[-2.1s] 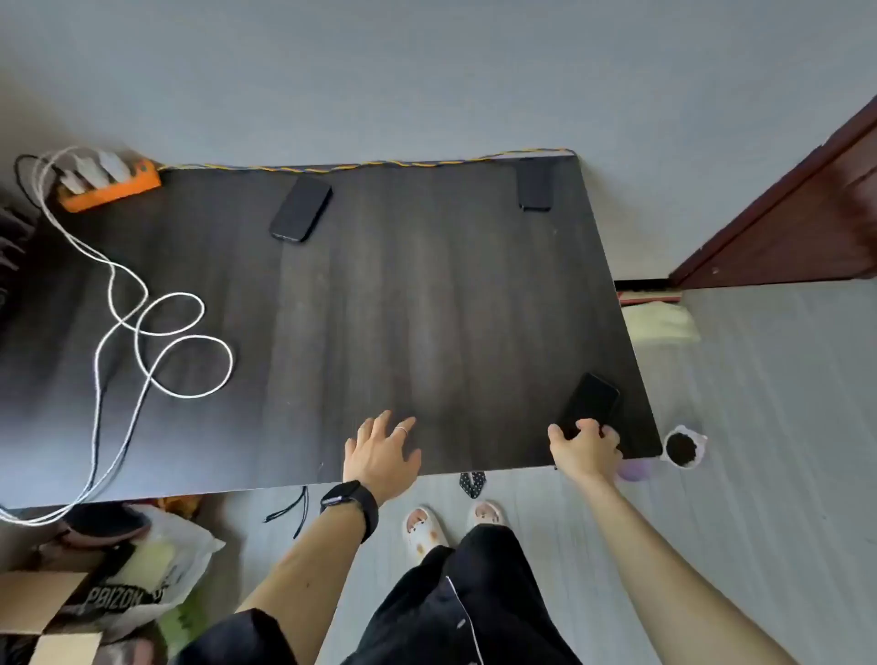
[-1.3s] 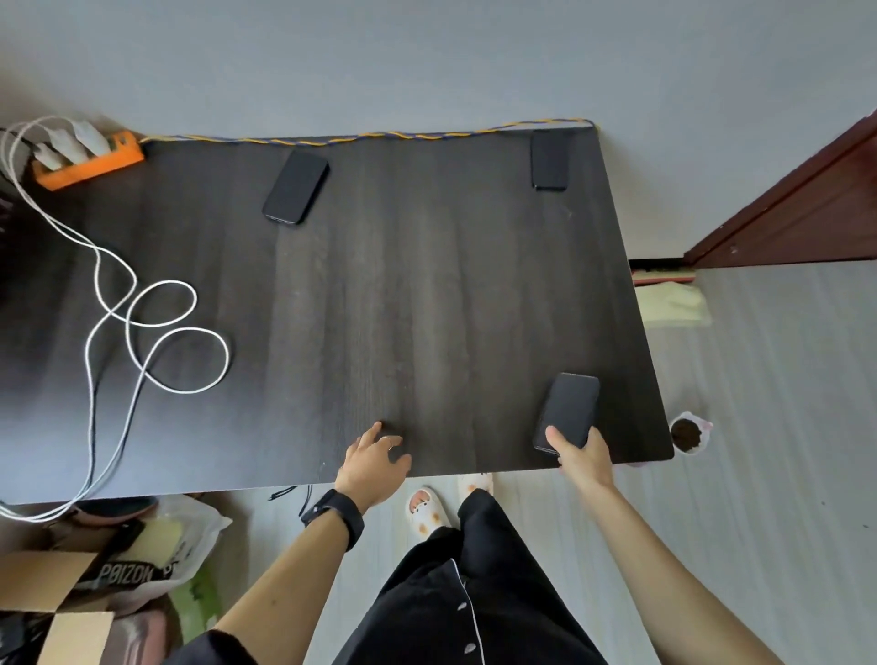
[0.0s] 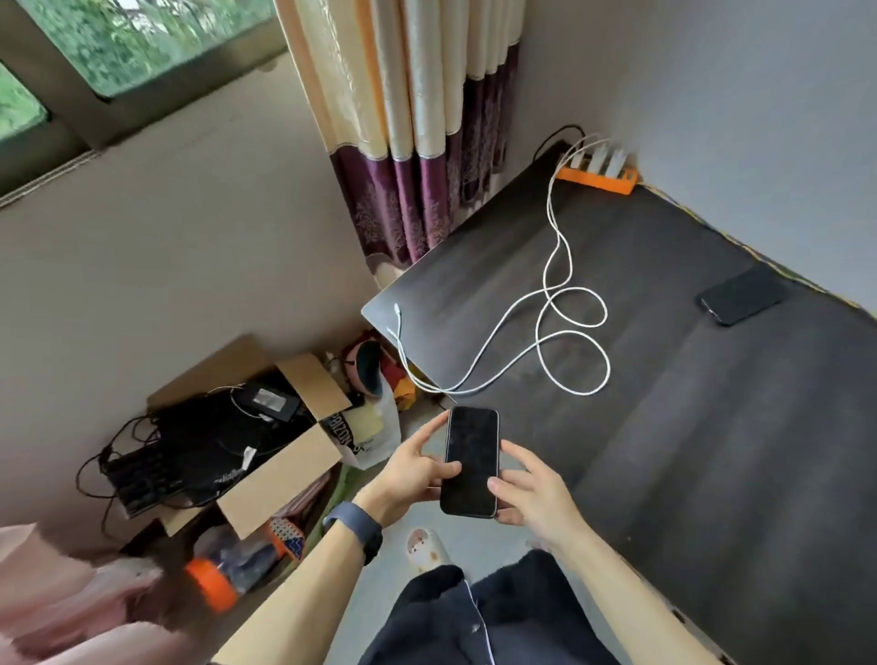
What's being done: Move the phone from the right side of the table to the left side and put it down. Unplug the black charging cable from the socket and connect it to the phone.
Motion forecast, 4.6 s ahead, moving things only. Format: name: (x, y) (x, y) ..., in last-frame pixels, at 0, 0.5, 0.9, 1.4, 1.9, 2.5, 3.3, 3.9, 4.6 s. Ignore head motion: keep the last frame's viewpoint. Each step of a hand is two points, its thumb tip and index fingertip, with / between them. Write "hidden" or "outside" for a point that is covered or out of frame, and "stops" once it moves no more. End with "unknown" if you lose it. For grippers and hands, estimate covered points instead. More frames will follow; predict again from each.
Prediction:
black smartphone with glossy screen: (470, 462) (371, 379) (377, 363) (428, 345) (436, 343) (432, 335) stops
black multi-head charging cable: (545, 140) (545, 140) (545, 140) (545, 140) (545, 140) (545, 140) (551, 141) (527, 154) (534, 120)
white charging cable: (545, 289) (545, 289) (529, 278) (561, 286) (569, 271) (577, 254) stops
white charging cable: (582, 392) (582, 392) (560, 354) (575, 332) (562, 249) (558, 153) stops
left hand: (458, 469)/(454, 415) (353, 377)/(340, 342) (357, 343)/(344, 317) (403, 312)/(414, 284) (426, 303)/(429, 289) (531, 167)/(527, 147) (543, 143)/(546, 132) (502, 184)/(505, 193) (528, 68)/(529, 89)
right hand: (491, 483)/(495, 443) (449, 380)/(450, 376) (451, 373)/(462, 370) (533, 384)/(545, 389) (520, 335)/(531, 333) (523, 247)/(544, 230) (533, 207)/(553, 209) (558, 122)/(548, 123) (515, 134)/(501, 141)

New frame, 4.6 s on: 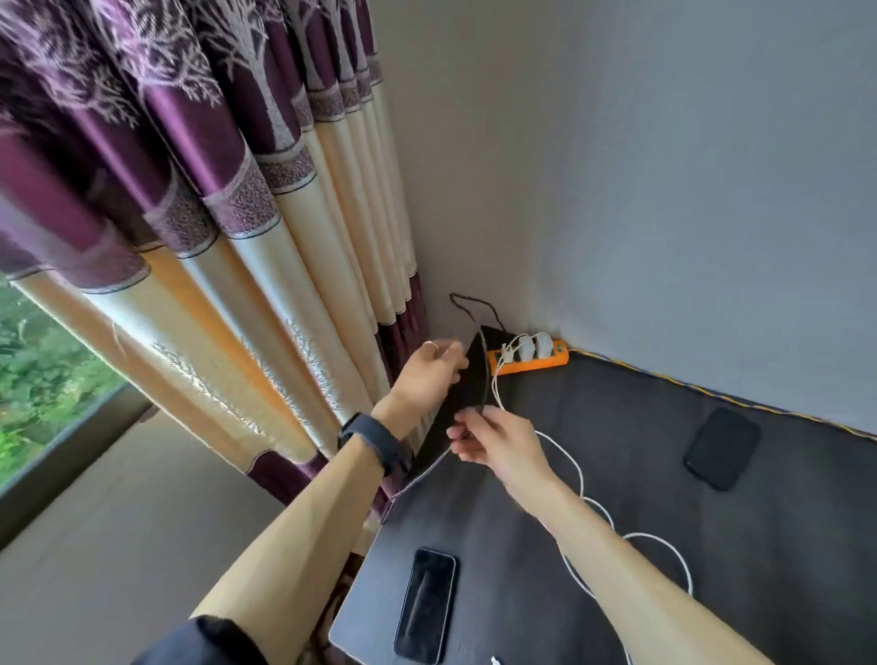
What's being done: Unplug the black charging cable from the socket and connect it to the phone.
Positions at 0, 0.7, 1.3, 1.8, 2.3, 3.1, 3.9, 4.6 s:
black multi-head charging cable: (482, 391) (456, 454) (537, 453) (513, 448) (487, 419) (601, 519) (527, 515) (518, 525)
left hand: (458, 345)/(464, 354) (494, 390)/(503, 398) (481, 447)/(487, 471) (481, 368)/(500, 386) (442, 447)/(437, 483) (497, 601)/(507, 594) (454, 564)/(441, 550) (461, 555)/(460, 554)
right hand: (468, 416)/(455, 426) (427, 496)/(415, 499) (551, 477)/(549, 463) (492, 450)/(470, 472) (550, 420)/(541, 426) (558, 544)/(546, 545) (474, 594)/(481, 610) (473, 601)/(483, 636)

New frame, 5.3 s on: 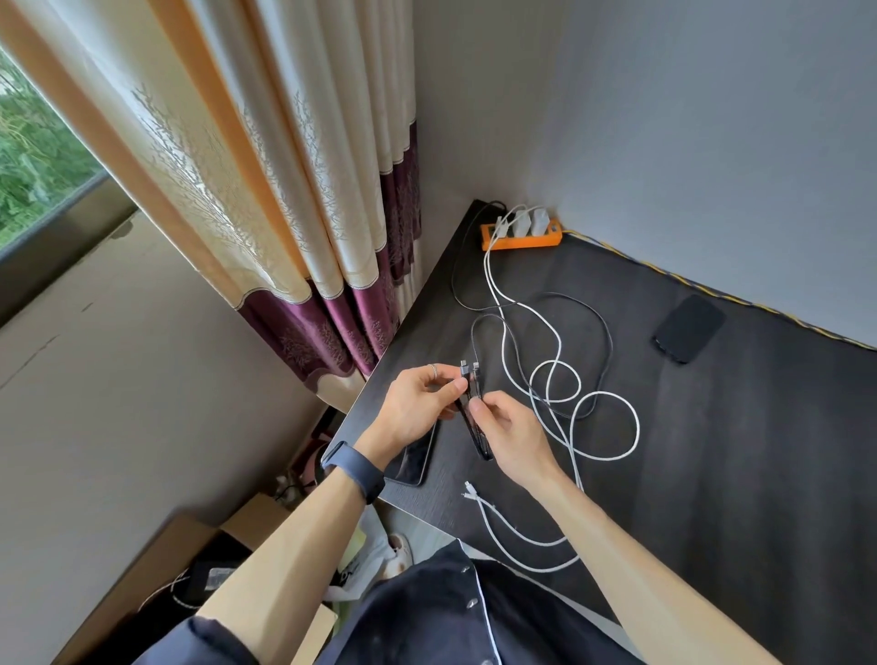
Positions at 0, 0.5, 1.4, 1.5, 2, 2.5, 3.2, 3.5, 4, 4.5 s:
black smartphone with glossy screen: (412, 454) (412, 454) (399, 433) (376, 415) (351, 416) (367, 417) (365, 423) (367, 415) (319, 413) (375, 425)
black multi-head charging cable: (518, 350) (518, 353) (511, 347) (511, 345) (489, 347) (486, 353) (484, 362) (485, 365) (467, 367) (494, 363)
left hand: (464, 381)/(468, 380) (414, 421)/(414, 428) (405, 442)/(384, 436) (386, 420)/(371, 422) (351, 428)/(357, 412) (358, 432)/(363, 413) (353, 443)/(346, 402) (350, 439)/(329, 391) (284, 430)/(310, 368) (353, 434)/(368, 391)
right hand: (474, 399)/(475, 418) (488, 407)/(482, 418) (442, 480)/(438, 501) (432, 478)/(430, 501) (381, 468)/(371, 491) (381, 472)/(380, 495) (380, 479)/(380, 506) (378, 479)/(377, 507) (396, 472)/(397, 476) (418, 474)/(431, 443)

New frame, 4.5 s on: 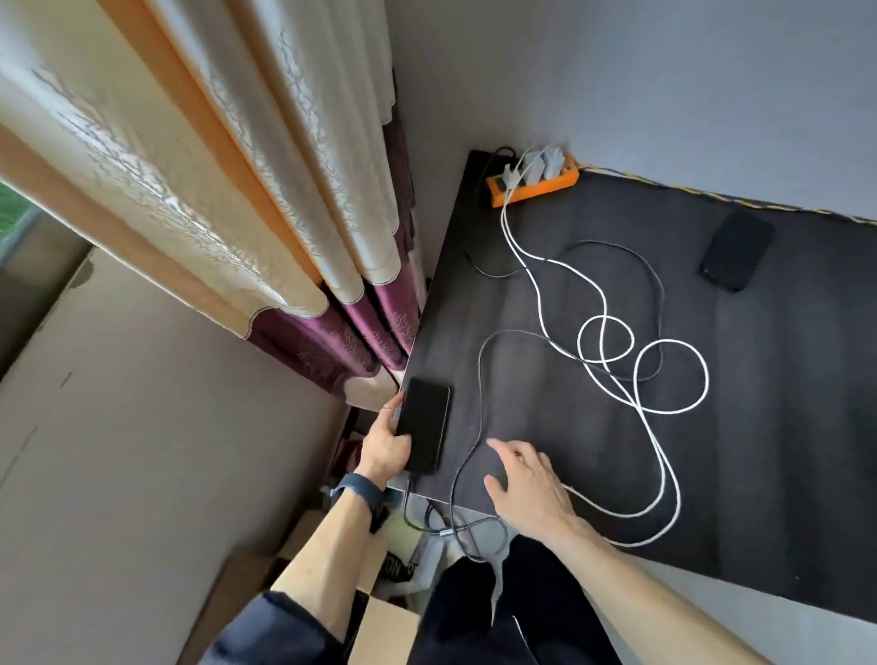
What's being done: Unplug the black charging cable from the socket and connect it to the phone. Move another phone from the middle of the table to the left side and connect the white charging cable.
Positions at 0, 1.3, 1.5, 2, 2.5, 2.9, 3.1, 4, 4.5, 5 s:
black smartphone: (736, 250) (736, 250) (736, 250) (736, 250) (748, 251) (807, 306) (857, 378) (500, 446) (482, 482) (553, 450)
black multi-head charging cable: (541, 337) (542, 366) stops
white charging cable: (604, 315) (604, 315) (604, 315) (604, 315) (604, 315) (604, 315) (604, 315) (604, 315) (597, 337) (621, 365)
left hand: (406, 444)/(410, 394) (440, 454)/(405, 412) (474, 439)/(452, 397) (730, 365)/(715, 323) (754, 290)/(730, 251) (823, 338)/(786, 321) (865, 391)/(830, 387) (488, 461)/(483, 425) (465, 503)/(457, 463) (537, 462)/(529, 425)
right hand: (489, 474)/(492, 437) (494, 468)/(492, 427) (572, 462)/(575, 427) (824, 429)/(833, 407) (798, 416)/(824, 380) (832, 405)/(833, 392) (865, 371)/(824, 394) (594, 482)/(594, 468) (649, 497)/(635, 480) outside/(861, 439)

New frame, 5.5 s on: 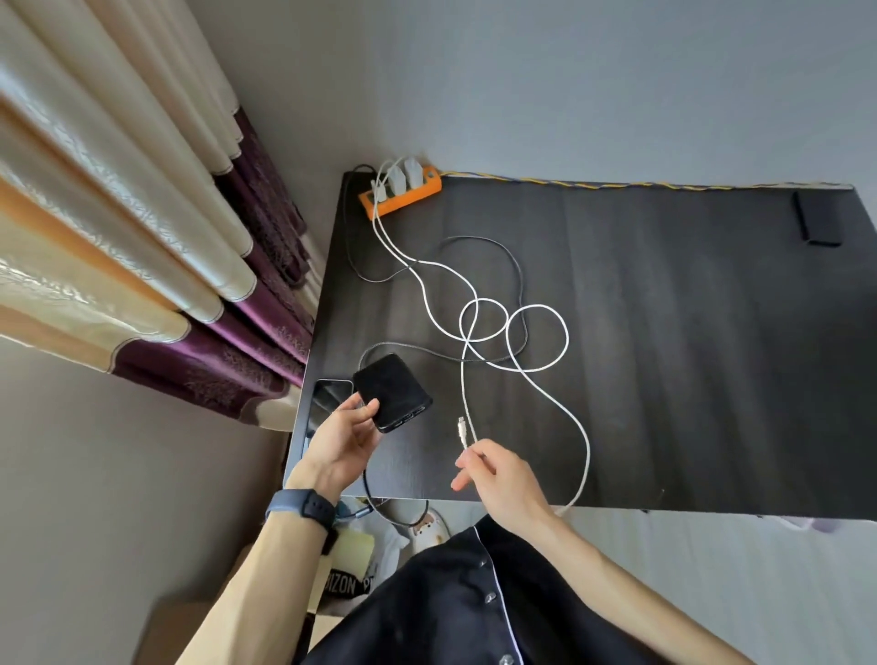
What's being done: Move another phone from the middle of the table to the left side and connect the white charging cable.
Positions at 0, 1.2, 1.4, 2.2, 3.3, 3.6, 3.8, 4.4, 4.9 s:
black smartphone: (392, 392) (412, 403) (417, 401) (422, 402) (407, 450) (407, 434) (406, 427) (383, 416) (391, 421)
left hand: (380, 407)/(384, 390) (400, 422)/(406, 417) (400, 420)/(403, 415) (414, 424)/(408, 399) (386, 475)/(386, 430) (389, 453)/(379, 415) (429, 460)/(394, 421) (406, 446)/(372, 406) (410, 461)/(382, 412)
right hand: (469, 453)/(459, 469) (458, 444)/(443, 478) (456, 441)/(448, 480) (463, 440)/(449, 478) (471, 511)/(478, 492) (474, 503)/(484, 458) (479, 501)/(486, 454) (482, 501)/(485, 453) (487, 505)/(489, 458)

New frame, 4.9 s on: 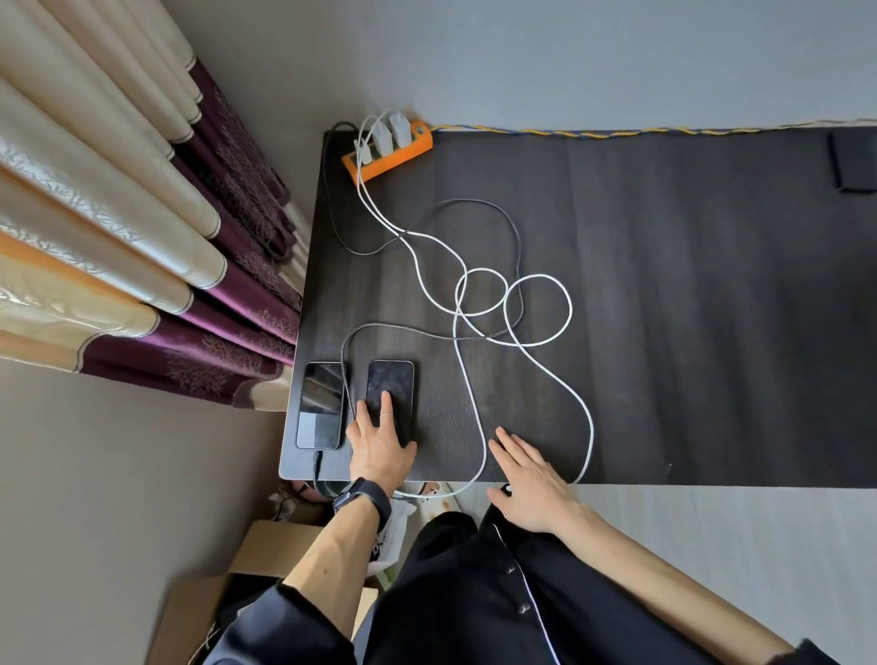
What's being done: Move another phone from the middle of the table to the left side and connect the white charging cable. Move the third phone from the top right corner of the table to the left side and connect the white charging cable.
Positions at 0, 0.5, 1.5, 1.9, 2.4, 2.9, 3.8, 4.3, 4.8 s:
black smartphone: (854, 162) (854, 162) (854, 162) (854, 162) (854, 162) (860, 159) outside outside (790, 537)
left hand: (411, 440)/(381, 392) (408, 444)/(381, 404) (874, 423)/(854, 379) outside/(862, 280) outside outside/(868, 177) outside outside (811, 544)/(807, 505)
right hand: (492, 484)/(494, 435) (513, 467)/(511, 423) outside outside outside outside outside outside (853, 491)/(825, 473)

